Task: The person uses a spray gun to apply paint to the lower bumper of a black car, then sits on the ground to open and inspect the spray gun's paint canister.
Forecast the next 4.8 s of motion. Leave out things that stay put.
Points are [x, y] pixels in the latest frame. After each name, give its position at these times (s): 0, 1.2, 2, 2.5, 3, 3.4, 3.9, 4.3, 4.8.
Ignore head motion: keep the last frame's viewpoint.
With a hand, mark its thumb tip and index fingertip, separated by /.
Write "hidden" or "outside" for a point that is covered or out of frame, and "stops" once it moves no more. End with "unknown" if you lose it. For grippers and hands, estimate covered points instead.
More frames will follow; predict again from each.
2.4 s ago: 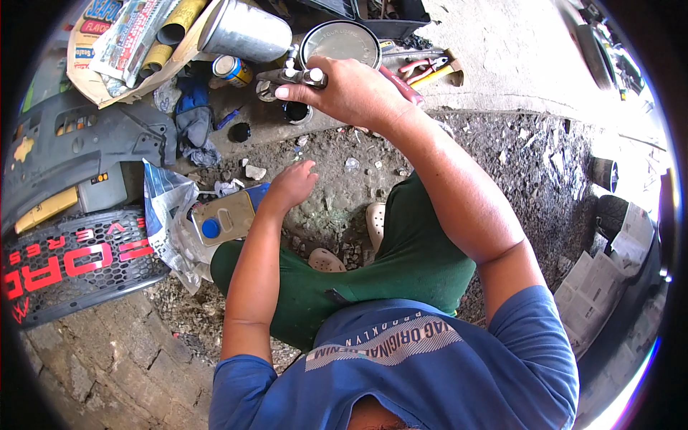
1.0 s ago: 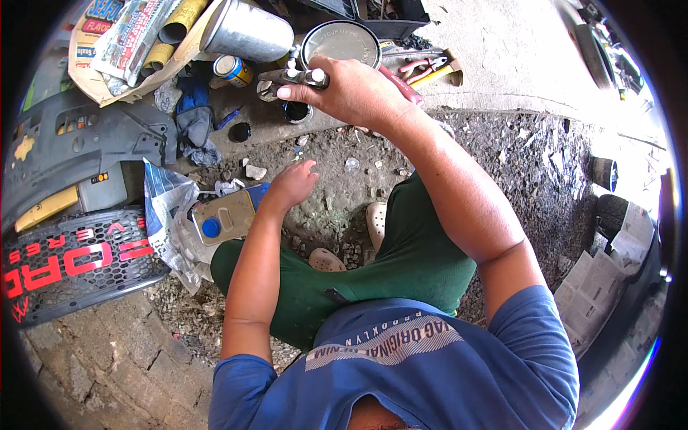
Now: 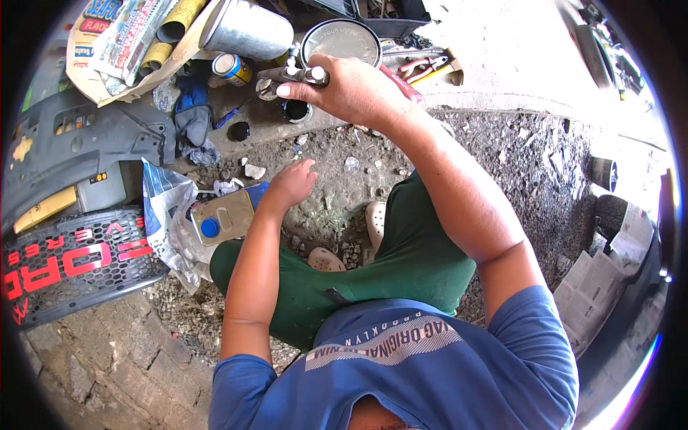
metal spray gun with paint canister: hidden hidden [282, 72] [264, 70] [257, 109] [334, 138] [275, 128] [303, 121] [459, 165]
silver spray gun canister lid: hidden hidden [225, 19] [231, 9] [209, 19] [227, 29] [221, 62] [220, 68] [415, 143]

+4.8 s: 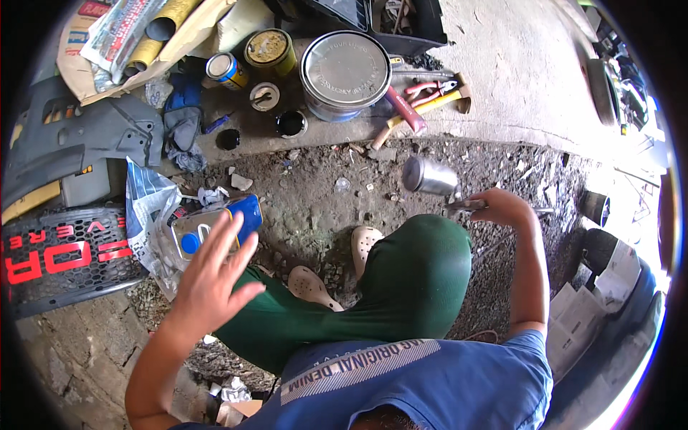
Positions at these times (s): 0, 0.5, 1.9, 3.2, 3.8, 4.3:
metal spray gun with paint canister: [456, 201] [356, 189] [353, 177] stops
silver spray gun canister lid: [413, 173] [352, 144] [336, 147] stops
small black-stained paint tin lid: [228, 139] [228, 139] [228, 139] [228, 139] [246, 137] [291, 123]
left hand: [258, 288]/[257, 237] [241, 325]/[231, 295] [247, 148]/[215, 141] [237, 164]/[238, 166] [240, 142]/[242, 141] [296, 136]/[294, 132]
right hand: [471, 221]/[464, 204] [372, 207]/[372, 204] [272, 242]/[249, 214] [264, 249]/[249, 231] [257, 249]/[243, 231] [259, 262]/[242, 241]

